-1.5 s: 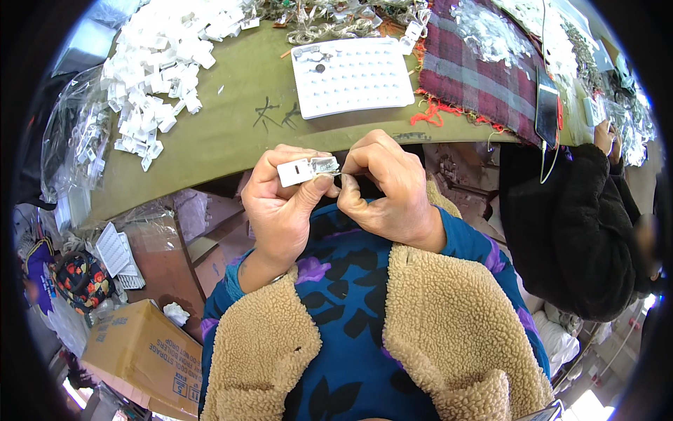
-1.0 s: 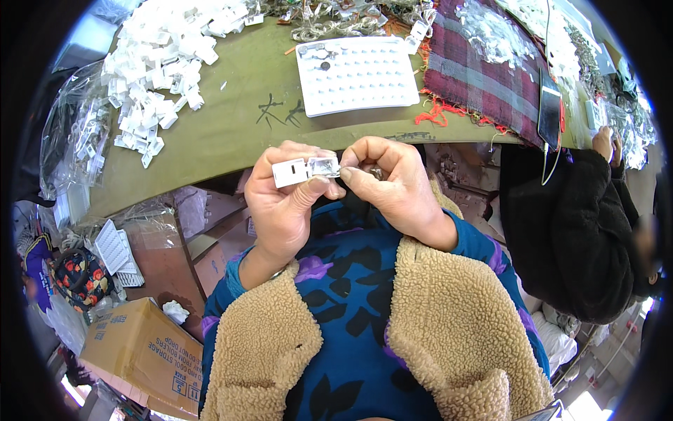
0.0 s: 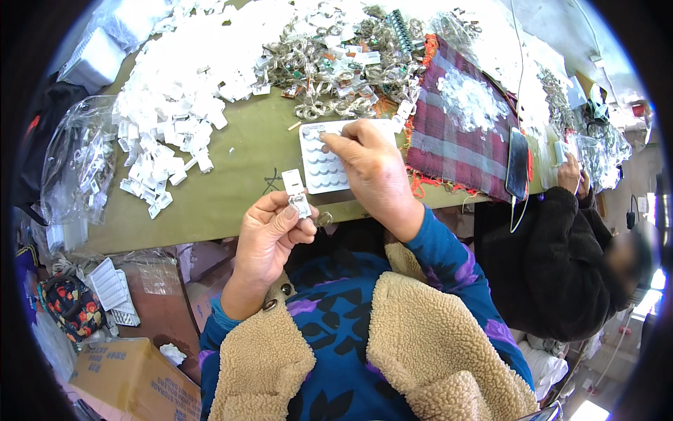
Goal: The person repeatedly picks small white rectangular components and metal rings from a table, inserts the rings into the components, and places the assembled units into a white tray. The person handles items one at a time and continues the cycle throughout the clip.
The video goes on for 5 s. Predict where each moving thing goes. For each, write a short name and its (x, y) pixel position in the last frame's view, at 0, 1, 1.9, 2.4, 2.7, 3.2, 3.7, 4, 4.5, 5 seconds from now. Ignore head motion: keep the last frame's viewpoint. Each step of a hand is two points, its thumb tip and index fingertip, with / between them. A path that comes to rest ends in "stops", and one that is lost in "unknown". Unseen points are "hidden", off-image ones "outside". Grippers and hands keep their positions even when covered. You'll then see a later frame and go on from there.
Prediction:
white plastic battery case: (297, 195) (297, 192) (310, 217) (304, 209) (290, 206) (279, 196) (296, 201) (300, 207) (287, 198) (302, 221)
left hand: (288, 207)/(299, 194) (285, 204)/(300, 187) (298, 229)/(312, 214) (295, 224)/(308, 211) (289, 214)/(296, 204) (279, 206)/(287, 193) (287, 212)/(301, 198) (293, 219)/(307, 210) (283, 208)/(295, 201) (301, 233)/(308, 222)
right hand: (342, 151)/(331, 138) (336, 190)/(334, 182) (330, 237)/(320, 224) (322, 229)/(305, 208) (333, 188)/(329, 171) (345, 148)/(331, 130) (315, 214)/(316, 210) (315, 223)/(311, 218) (309, 230)/(294, 214) (318, 218)/(319, 200)

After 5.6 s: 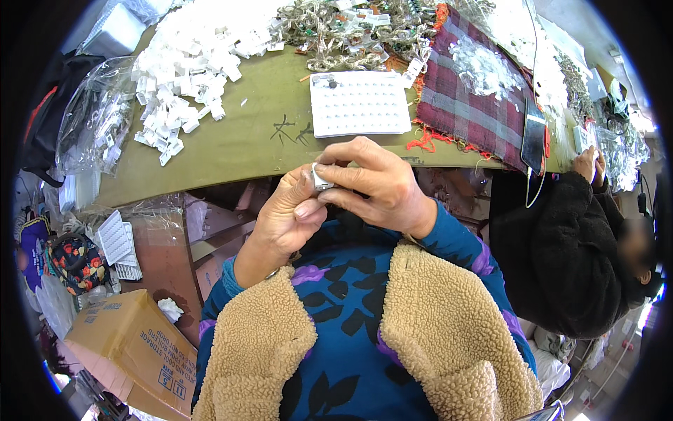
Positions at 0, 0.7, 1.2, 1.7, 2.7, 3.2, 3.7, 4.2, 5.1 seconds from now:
white plastic battery case: (320, 179) (353, 185) (355, 186) (359, 187) (343, 181) (318, 174) (217, 183) (226, 156) hidden
white plastic battery case: hidden hidden hidden hidden hidden hidden hidden (235, 125) (256, 130)
left hand: (298, 170)/(323, 170) (342, 173)/(351, 175) (344, 175)/(355, 175) (349, 176)/(363, 175) (337, 178)/(344, 170) (307, 170)/(320, 163) (201, 163)/(217, 168) (232, 140)/(246, 132) (248, 137)/(262, 125)
right hand: (328, 194)/(322, 173) (477, 110)/(477, 105) (478, 114)/(478, 108) (453, 103)/(452, 99) (353, 187)/(346, 161) (333, 166)/(331, 165) (225, 117)/(238, 103) (254, 140)/(257, 130) (393, 36)/(390, 37)

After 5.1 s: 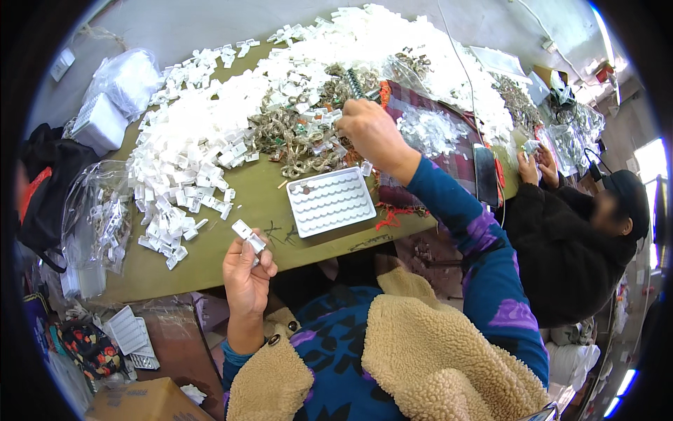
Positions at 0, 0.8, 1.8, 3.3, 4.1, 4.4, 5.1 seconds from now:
white plastic battery case: hidden hidden hidden (308, 274) (299, 268) (297, 268) (293, 272)
white plastic battery case: (249, 236) (259, 244) (283, 255) (322, 260) (311, 252) stops
coiled wire with green circuit board: (339, 122) (283, 239) (305, 265) (355, 249) (343, 262) (335, 272) (318, 263)
left hand: (245, 242)/(254, 230) (253, 256)/(265, 232) (279, 264)/(290, 251) (326, 265)/(323, 250) (314, 260)/(317, 243) (307, 260)/(314, 243) (307, 264)/(310, 248)
right hand: (346, 129)/(344, 131) (282, 233)/(289, 246) (340, 238)/(333, 231) (364, 233)/(357, 225) (344, 251)/(341, 245) (327, 261)/(328, 260) (324, 270)/(322, 258)

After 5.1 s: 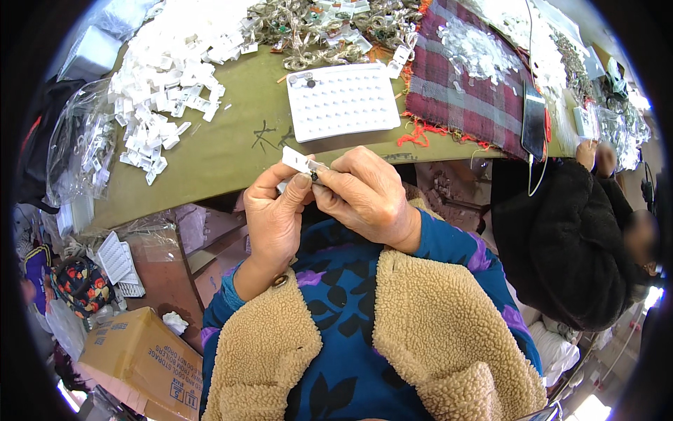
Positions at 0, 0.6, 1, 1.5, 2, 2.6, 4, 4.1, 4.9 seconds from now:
white plastic battery case: (282, 186) (283, 187) (283, 187) (284, 187) (267, 173) (259, 161) (260, 180) (259, 179) (250, 164)
white plastic battery case: (302, 164) (298, 188) (295, 191) (308, 168) (293, 147) (284, 139) (279, 145) (278, 145) (270, 141)
coiled wire with green circuit board: (316, 177) (326, 188) (324, 190) (322, 176) (320, 163) (312, 153) hidden hidden (303, 152)
left hand: (300, 178)/(308, 158) (317, 194)/(304, 175) (313, 198)/(302, 181) (296, 175)/(312, 163) (285, 161)/(296, 148) (276, 149)/(287, 142) (277, 164)/(288, 154) (277, 162)/(288, 153) (265, 150)/(278, 139)
right hand: (322, 187)/(320, 171) (338, 190)/(338, 181) (330, 184)/(332, 178) (337, 184)/(336, 173) (346, 109)/(341, 100) (330, 95)/(330, 87) (297, 174)/(269, 146) (298, 172)/(270, 142) (303, 138)/(298, 126)

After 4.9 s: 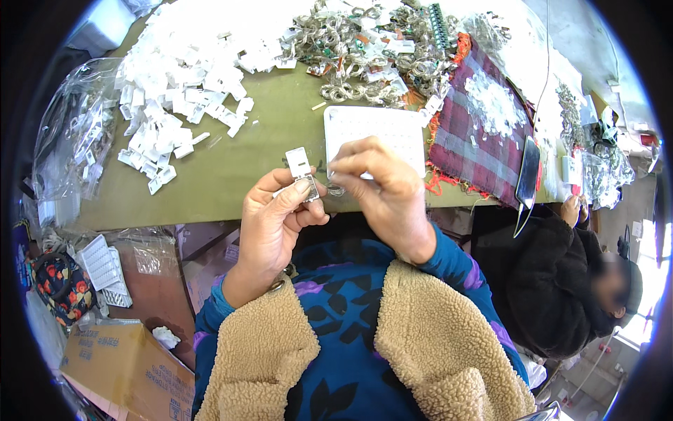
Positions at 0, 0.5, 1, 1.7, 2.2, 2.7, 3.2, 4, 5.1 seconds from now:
white plastic battery case: (278, 194) (294, 227) (274, 225) hidden hidden hidden (370, 216) hidden hidden
white plastic battery case: (302, 174) (323, 203) (296, 198) (334, 238) (375, 240) (404, 234) (393, 220) (363, 215) (302, 205)
coiled wire with green circuit board: (334, 191) (343, 238) hidden hidden hidden (418, 246) (407, 225) hidden (329, 215)
left hand: (296, 183)/(309, 172) (308, 214)/(322, 203) (299, 211)/(306, 196) (314, 228)/(332, 225) (359, 225)/(368, 223) (404, 223)/(403, 220) (384, 214)/(394, 204) (350, 209)/(363, 197) (292, 203)/(310, 186)
right hand: (338, 177)/(337, 166) (334, 217)/(331, 206) (332, 230)/(313, 217) (343, 258)/(341, 235) (388, 253)/(403, 240) (463, 132)/(466, 126) (474, 129)/(476, 126) (379, 212)/(380, 208) (342, 180)/(332, 170)

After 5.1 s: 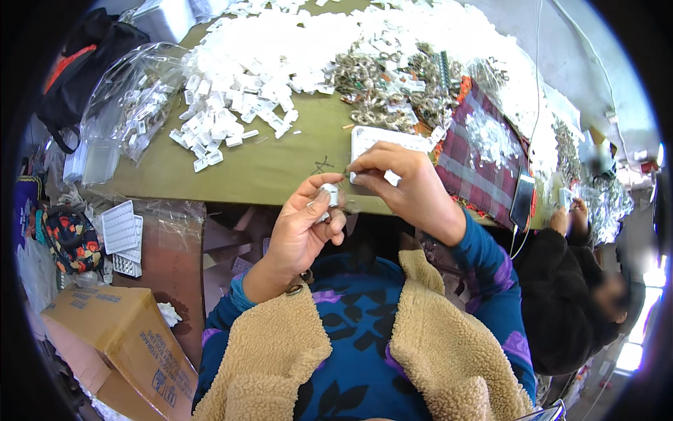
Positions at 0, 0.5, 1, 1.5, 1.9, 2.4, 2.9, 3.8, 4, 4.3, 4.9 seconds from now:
white plastic battery case: hidden (287, 128) (294, 171) (298, 160) (325, 123) (335, 176) (343, 177) (360, 189) (355, 189) (354, 195) (359, 194)
coiled wire with green circuit board: hidden hidden hidden hidden (368, 114) (362, 179) (402, 179) (390, 219) (373, 202) (368, 203) (369, 206)
left hand: (322, 191)/(337, 183) (278, 182)/(289, 180) (296, 169)/(299, 161) (299, 161)/(308, 153) (330, 130)/(334, 123) (341, 180)/(348, 171) (350, 180)/(353, 171) (365, 196)/(366, 187) (356, 197)/(361, 186) (355, 198)/(359, 189) (366, 205)/(362, 193)
right hand: (363, 179)/(357, 169) (304, 124)/(301, 120) (329, 152)/(337, 150) (386, 93)/(382, 89) (378, 121)/(377, 109) (366, 186)/(362, 165) (402, 179)/(402, 170) (387, 203)/(383, 196) (374, 202)/(372, 196) (371, 204)/(369, 202) (371, 212)/(382, 208)

